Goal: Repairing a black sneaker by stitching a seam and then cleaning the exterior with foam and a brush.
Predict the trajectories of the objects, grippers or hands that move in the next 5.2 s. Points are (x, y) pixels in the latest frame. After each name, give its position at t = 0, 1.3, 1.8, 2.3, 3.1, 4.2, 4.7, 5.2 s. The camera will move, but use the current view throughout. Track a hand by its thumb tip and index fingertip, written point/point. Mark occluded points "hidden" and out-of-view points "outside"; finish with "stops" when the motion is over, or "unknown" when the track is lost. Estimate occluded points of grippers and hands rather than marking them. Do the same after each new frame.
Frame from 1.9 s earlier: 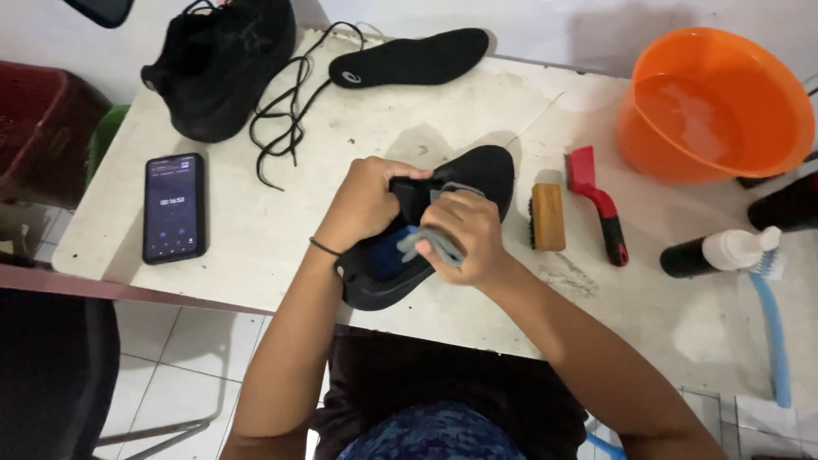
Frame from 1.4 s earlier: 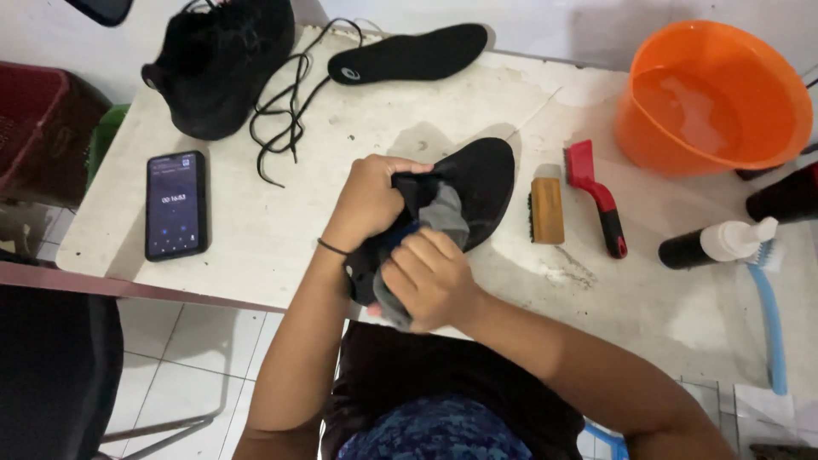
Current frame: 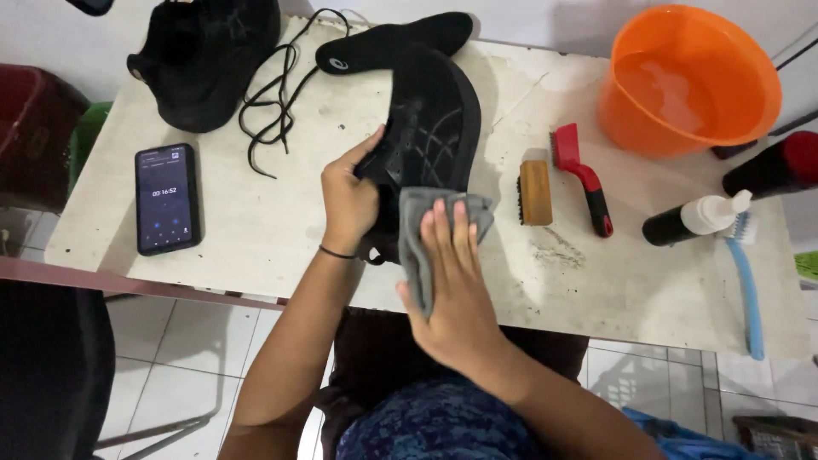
black unlaced sneaker: (422, 147) (381, 187) (431, 197) (459, 206) (453, 219) (449, 218) (463, 255) (458, 251)
gray folded cloth: (428, 233) (433, 141) stops
black foam bottle with white pump: (695, 218) (695, 218) (695, 218) (695, 218) (695, 218) (701, 222) (573, 274) (581, 257)
left hand: (369, 179)/(383, 128) (310, 256)/(329, 185) (354, 254)/(332, 247) (348, 226)/(421, 212) (381, 302)/(425, 270) (319, 263)/(411, 231) (407, 327)/(465, 272) (393, 321)/(457, 275)
right hand: (397, 280)/(427, 213) (477, 85)/(508, 34) (547, 110)/(479, 81) (562, 159)/(523, 112) (562, 167)/(522, 135) (676, 216)/(784, 205) (546, 277)/(577, 238) (553, 260)/(599, 224)

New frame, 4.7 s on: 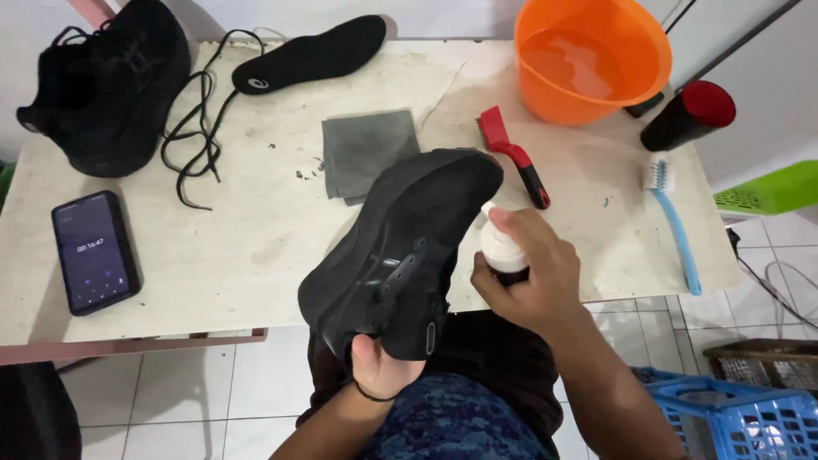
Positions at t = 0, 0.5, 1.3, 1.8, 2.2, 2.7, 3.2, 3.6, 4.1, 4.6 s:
black unlaced sneaker: (399, 249) (394, 246) (338, 199) (341, 196) (359, 203) (353, 211) (352, 205) (352, 198) (355, 223) (355, 225)
black foam bottle with white pump: (504, 248) (507, 231) (611, 157) (616, 157) (562, 162) (430, 204) (545, 156) (575, 151) stops
wooden shoe brush: (462, 181) (462, 181) (462, 181) (462, 181) (462, 181) (462, 181) (462, 181) (462, 181) (470, 174) (585, 54)
left hand: (355, 330)/(405, 266) (341, 327)/(397, 270) (210, 272)/(295, 197) (216, 271)/(301, 196) (241, 277)/(318, 203) (245, 279)/(328, 207) (236, 274)/(309, 206) (233, 267)/(312, 199) (247, 278)/(319, 225) (244, 282)/(316, 223)
right hand: (479, 256)/(496, 213) (484, 239)/(514, 197) (587, 158)/(655, 115) (607, 158)/(692, 134) (513, 190)/(595, 127) (424, 212)/(414, 171) (527, 166)/(593, 104) (578, 147)/(692, 108) (478, 206)/(458, 165) (563, 63)/(588, 55)

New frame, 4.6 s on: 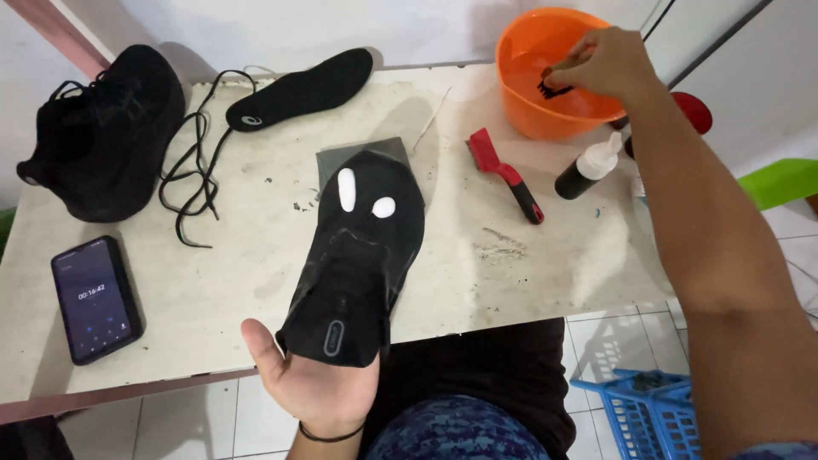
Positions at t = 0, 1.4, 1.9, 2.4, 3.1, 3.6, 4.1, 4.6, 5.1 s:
black unlaced sneaker: (355, 256) (353, 254) (365, 258) (380, 272) (403, 279) (401, 280) (423, 300) (424, 321) (431, 333)
wooden shoe brush: (565, 74) (616, 21) (367, 236) (382, 227) (429, 226) (435, 222) (473, 237) (470, 258) (481, 254)
left hand: (249, 321)/(317, 257) (252, 322)/(317, 254) (311, 299)/(354, 251) (370, 321)/(400, 286) (415, 336)/(427, 285) (416, 339)/(426, 308) (432, 368)/(440, 363) (421, 384)/(433, 335) (420, 396)/(438, 346)
right hand: (545, 81)/(568, 73) (596, 36)/(627, 4) (434, 241)/(444, 219) (454, 253)/(460, 202) (461, 266)/(478, 210) (476, 268)/(510, 153) (503, 280)/(503, 208) (508, 307)/(502, 264) (510, 299)/(515, 249)

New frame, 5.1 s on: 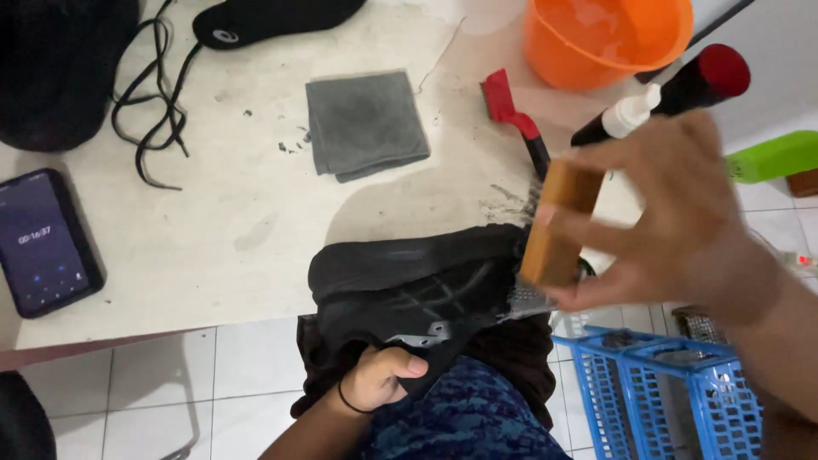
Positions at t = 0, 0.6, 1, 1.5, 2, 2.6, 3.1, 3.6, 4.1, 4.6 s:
black unlaced sneaker: (432, 298) (433, 274) (436, 266) (439, 247) (440, 261) (445, 252) (444, 246) (422, 234) (407, 211) (401, 198)
wooden shoe brush: (560, 225) (542, 264) (569, 205) (559, 187) (543, 241) (624, 154) (626, 162) (579, 179) (531, 189) (510, 191)
left hand: (419, 362)/(439, 312) (419, 338)/(439, 299) (429, 334)/(433, 339) (442, 307)/(463, 267) (453, 327)/(452, 335) (443, 325)/(451, 255) (422, 314)/(447, 285) (377, 295)/(410, 254) (352, 289)/(392, 231) (347, 278)/(382, 210)
right hand: (533, 269)/(551, 214) (511, 318)/(526, 290) (523, 272)/(537, 248) (573, 214)/(589, 148) (538, 286)/(546, 246) (560, 200)/(639, 144) (550, 185)/(651, 145) (510, 212)/(661, 140) (481, 249)/(528, 202) (473, 207)/(529, 196)

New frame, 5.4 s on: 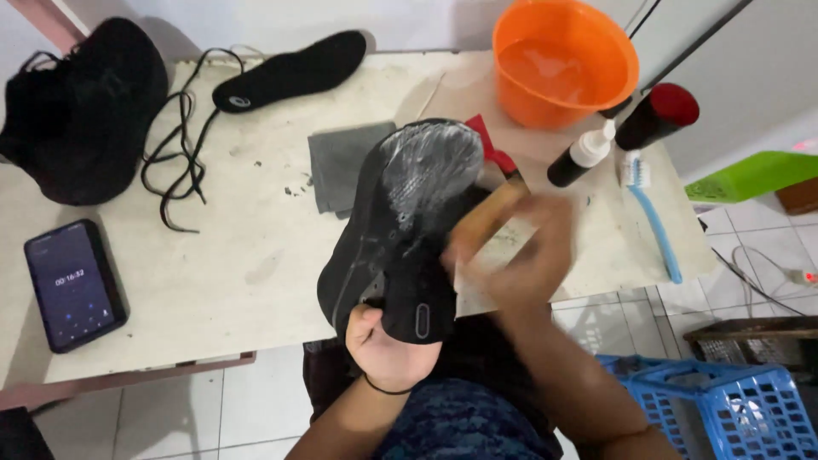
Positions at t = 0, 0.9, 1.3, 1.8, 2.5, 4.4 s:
black unlaced sneaker: (401, 233) (409, 238) (418, 252) (408, 228) (403, 227) (382, 269)
wooden shoe brush: (486, 218) (528, 184) (530, 202) (523, 146) (464, 217) (488, 257)
left hand: (373, 309)/(399, 253) (380, 313)/(403, 265) (381, 322)/(401, 274) (372, 290)/(393, 247) (364, 301)/(386, 259) (372, 307)/(392, 287)
right hand: (448, 245)/(457, 262) (513, 189)/(568, 161) (594, 173)/(556, 151) (490, 168)/(547, 137) (439, 241)/(485, 192) (466, 305)/(482, 254)

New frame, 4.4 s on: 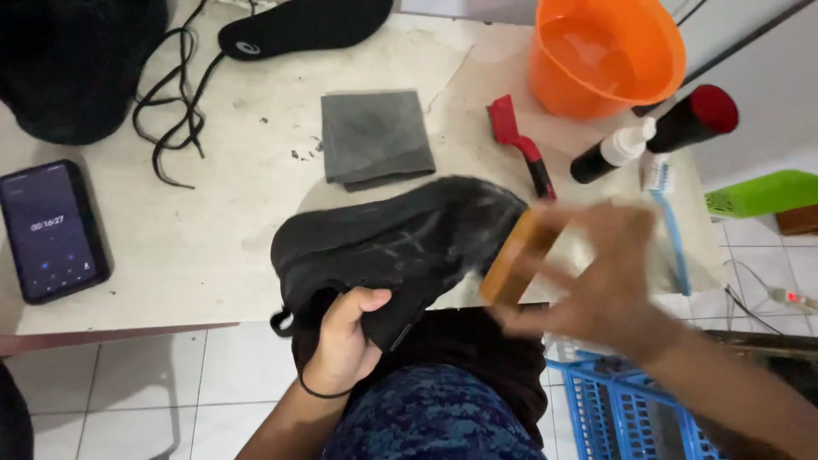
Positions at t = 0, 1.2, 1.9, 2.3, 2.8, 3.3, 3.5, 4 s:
black unlaced sneaker: (396, 253) (388, 251) (398, 243) (405, 243) (413, 252) (416, 249) (422, 243) (413, 242)
wooden shoe brush: (519, 256) (504, 241) (524, 219) (511, 226) (509, 257) (535, 184) (534, 186) (501, 277)
left hand: (381, 292)/(404, 273) (395, 278)/(401, 277) (423, 288)/(443, 249) (417, 247)/(468, 239) (426, 247)/(476, 240) (432, 253)/(477, 247) (431, 253)/(481, 255) (424, 248)/(472, 244)
right hand: (486, 302)/(515, 253) (492, 307)/(502, 229) (502, 266)/(514, 215) (506, 279)/(504, 221) (505, 288)/(509, 238) (508, 241)/(532, 183) (506, 233)/(529, 190) (499, 301)/(502, 256)

